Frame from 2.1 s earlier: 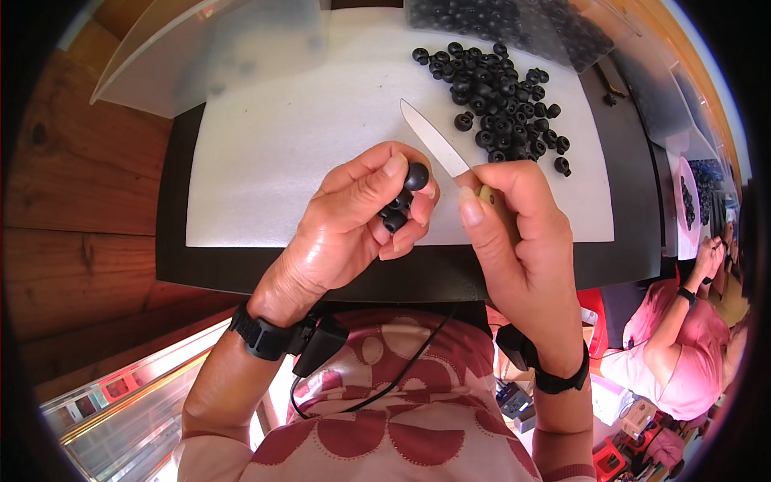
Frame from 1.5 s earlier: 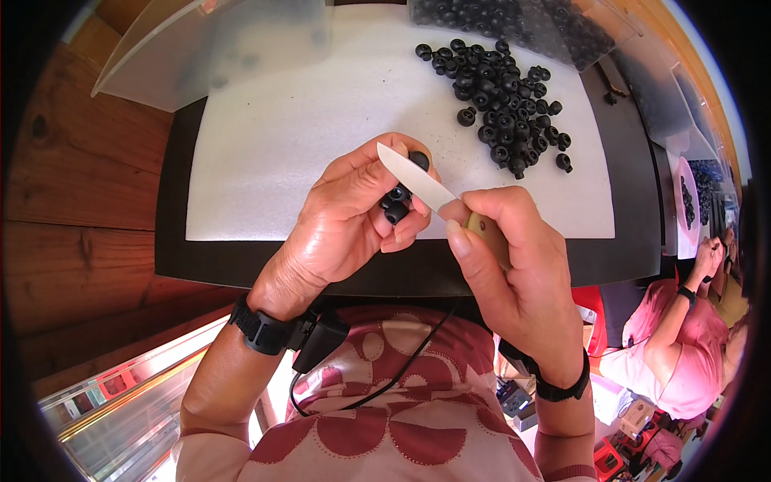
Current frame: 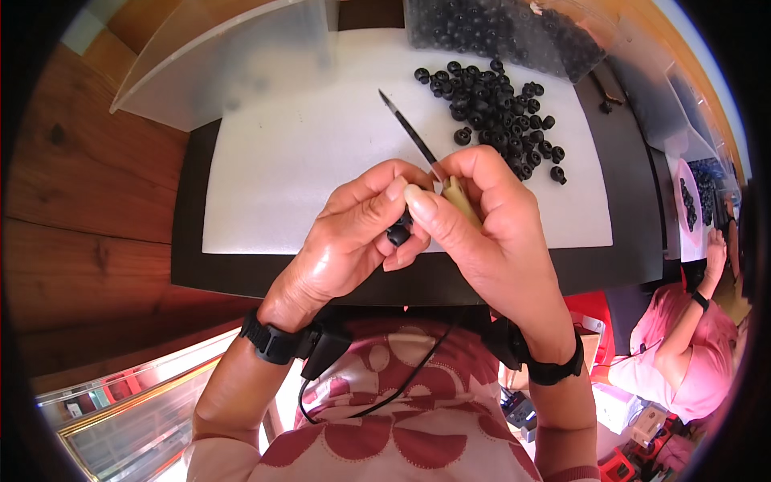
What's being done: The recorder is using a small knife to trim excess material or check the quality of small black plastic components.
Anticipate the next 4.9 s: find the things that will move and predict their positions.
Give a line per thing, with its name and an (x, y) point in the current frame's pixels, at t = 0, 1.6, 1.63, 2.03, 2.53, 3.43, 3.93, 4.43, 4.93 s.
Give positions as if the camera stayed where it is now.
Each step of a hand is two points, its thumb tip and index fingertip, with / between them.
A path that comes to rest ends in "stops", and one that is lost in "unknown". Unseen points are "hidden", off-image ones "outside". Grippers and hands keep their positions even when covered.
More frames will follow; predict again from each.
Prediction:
small knife with cream handle: (435, 166) (468, 186) (458, 175) (449, 191) (478, 184) (432, 227) (434, 224) (432, 223) (452, 196)
handful of round black plastic components: (400, 227) (403, 243) (403, 245) (422, 187) (435, 207) (396, 217) stops
left hand: (396, 179)/(428, 191) (439, 169)/(449, 195) (441, 173)/(447, 194) (429, 189)/(441, 168) (426, 189)/(447, 176) (390, 172)/(417, 184) (388, 186)/(414, 182) (385, 183)/(404, 181) (386, 184)/(401, 192)
right hand: (419, 194)/(438, 192) (457, 207)/(455, 190) (454, 211)/(451, 193) (438, 227)/(433, 191) (447, 210)/(452, 219) (443, 255)/(459, 232) (442, 248)/(460, 230) (440, 245)/(457, 230) (458, 223)/(473, 212)

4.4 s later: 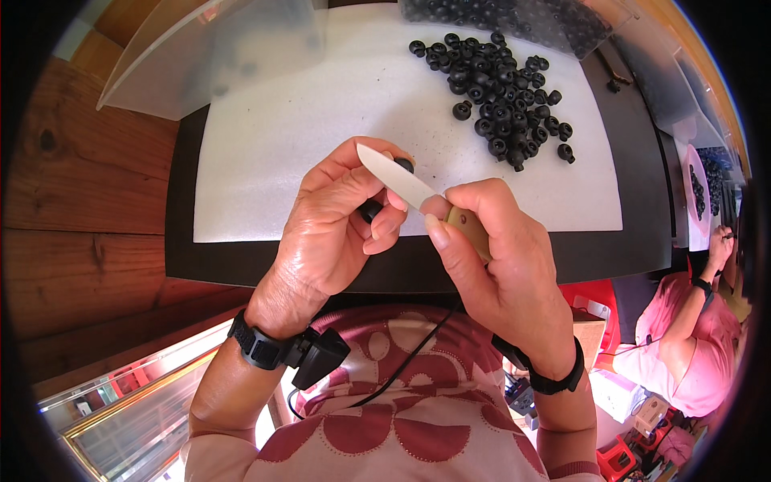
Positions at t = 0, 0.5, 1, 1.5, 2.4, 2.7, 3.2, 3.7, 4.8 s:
small knife with cream handle: (428, 201) (450, 171) (424, 158) (441, 140) (477, 168) (438, 148) (440, 163) (455, 169) (452, 177)
handful of round black plastic components: (382, 195) (387, 192) (385, 197) (363, 188) (360, 117) (410, 153) (433, 176) (425, 201) (420, 174)
left hand: (375, 159)/(397, 156) (377, 160)/(394, 169) (373, 159)/(397, 162) (344, 151)/(378, 154) (342, 78)/(380, 53) (401, 129)/(431, 88) (412, 147)/(436, 156) (405, 167)/(438, 194) (393, 138)/(430, 169)
right hand: (437, 225)/(456, 209) (457, 201)/(473, 190) (408, 187)/(431, 182) (428, 169)/(442, 178) (437, 186)/(451, 155) (421, 175)/(438, 147) (428, 192)/(440, 170) (431, 202)/(436, 187) (459, 206)/(468, 187)

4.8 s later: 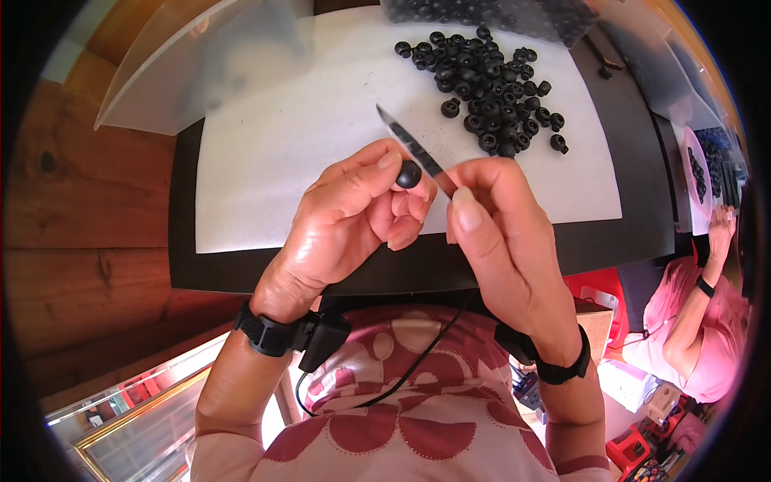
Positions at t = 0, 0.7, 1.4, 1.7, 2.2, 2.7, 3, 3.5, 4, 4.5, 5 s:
small knife with cream handle: (438, 176) (435, 206) (439, 205) (439, 207) (441, 203) (445, 145) (440, 145) (439, 180) (422, 205) stops
left hand: (377, 142)/(417, 170) (369, 137)/(411, 174) (373, 144)/(409, 173) (375, 154)/(411, 171) (377, 160)/(415, 171) (381, 156)/(426, 175) (378, 157)/(425, 174) (371, 156)/(421, 173) stops
right hand: (446, 204)/(456, 185) (448, 233)/(462, 211) (451, 232)/(465, 214) (452, 233)/(465, 215) (454, 228)/(469, 213) (430, 177)/(432, 165) (415, 167)/(418, 166) (443, 212)/(442, 199) (435, 235)/(441, 212) stops

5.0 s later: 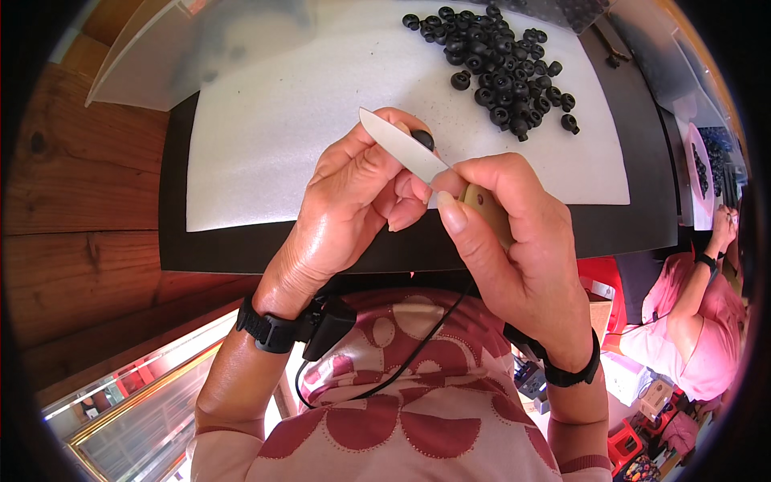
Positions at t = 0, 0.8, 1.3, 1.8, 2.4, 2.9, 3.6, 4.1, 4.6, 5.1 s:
small knife with cream handle: (440, 176) (439, 172) (474, 125) (445, 175) (447, 113) (447, 113) (545, 157) (574, 178) (559, 177) (542, 176)
handful of round black plastic components: (420, 141) (420, 141) (422, 150) (417, 139) (415, 160) (411, 159) hidden hidden hidden hidden
handful of round black plastic components: (422, 27) (422, 27) (422, 27) (422, 27) (422, 27) (422, 27) (422, 27) (422, 27) (426, 44) (426, 50)
left hand: (381, 121)/(422, 144) (382, 123)/(422, 146) (397, 119)/(439, 148) (381, 126)/(428, 132) (389, 124)/(431, 146) (381, 127)/(426, 144) unknown
right hand: (450, 207)/(458, 185) (448, 204)/(456, 183) (479, 163)/(474, 150) (456, 209)/(462, 184) (425, 140)/(431, 135) (421, 131)/(435, 143) (515, 196)/(522, 185) (545, 202)/(546, 190) (534, 198)/(538, 183) (520, 198)/(528, 184)

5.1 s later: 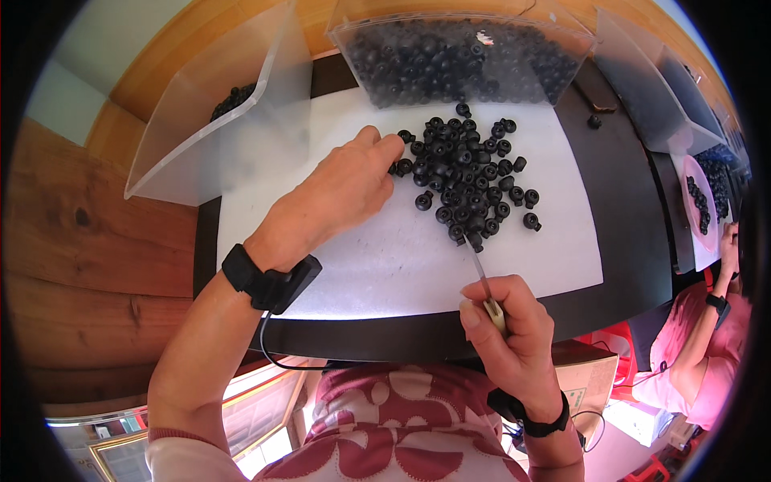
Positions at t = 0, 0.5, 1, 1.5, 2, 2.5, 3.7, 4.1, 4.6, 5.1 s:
small knife with cream handle: (485, 288) (478, 275) (393, 210) (385, 225) (382, 238) (390, 223) (392, 221) (394, 253) (391, 276) (393, 270)
handful of round black plastic components: (398, 167) (341, 188) (336, 230) (339, 244) (356, 257) (345, 281) (339, 301) (342, 274) (349, 274) (350, 273)
left hand: (380, 177)/(389, 160) (339, 173)/(352, 164) (330, 218)/(362, 199) (332, 218)/(370, 205) (344, 224)/(381, 217) (351, 237)/(376, 243) (340, 240)/(373, 282) (336, 221)/(362, 252) (344, 229)/(371, 246) (341, 225)/(374, 246)
right hand: (463, 310)/(472, 296) (455, 302)/(458, 292) (384, 233)/(393, 228) (377, 245)/(376, 230) (386, 254)/(387, 235) (376, 253)/(387, 238) (367, 265)/(376, 262) (398, 275)/(409, 254) (401, 297)/(411, 278) (401, 295)/(412, 276)

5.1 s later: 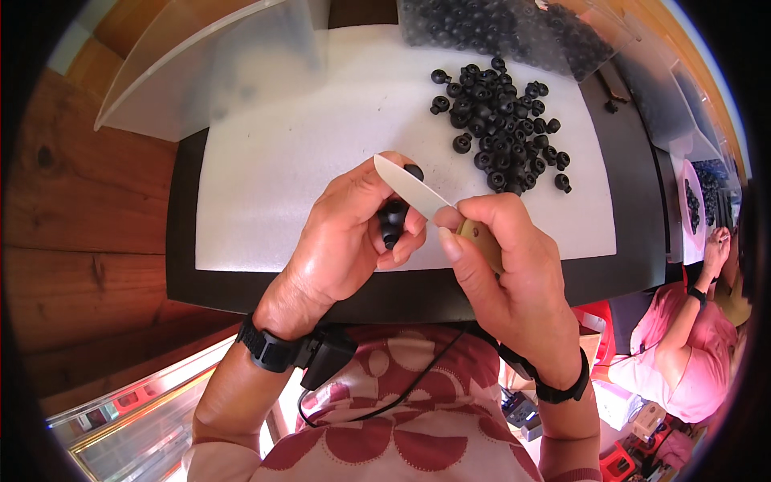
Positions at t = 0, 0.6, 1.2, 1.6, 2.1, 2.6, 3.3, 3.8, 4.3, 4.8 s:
small knife with cream handle: (442, 212) (438, 214) (427, 223) (433, 221) (437, 216) (433, 221) (434, 218) stops
left hand: (383, 154)/(415, 184) (380, 159)/(412, 196) (380, 159)/(398, 200) (378, 166)/(403, 198) (377, 161)/(409, 197) (375, 161)/(408, 196) (371, 154)/(403, 191) (369, 161)/(409, 183) (370, 165)/(409, 181) (373, 164)/(412, 187)
right hand: (448, 242)/(466, 220) (444, 240)/(462, 222) (437, 251)/(451, 228) (442, 247)/(456, 224) (445, 244)/(458, 225) (443, 246)/(456, 227) (442, 243)/(455, 228) (454, 241)/(463, 229) stops

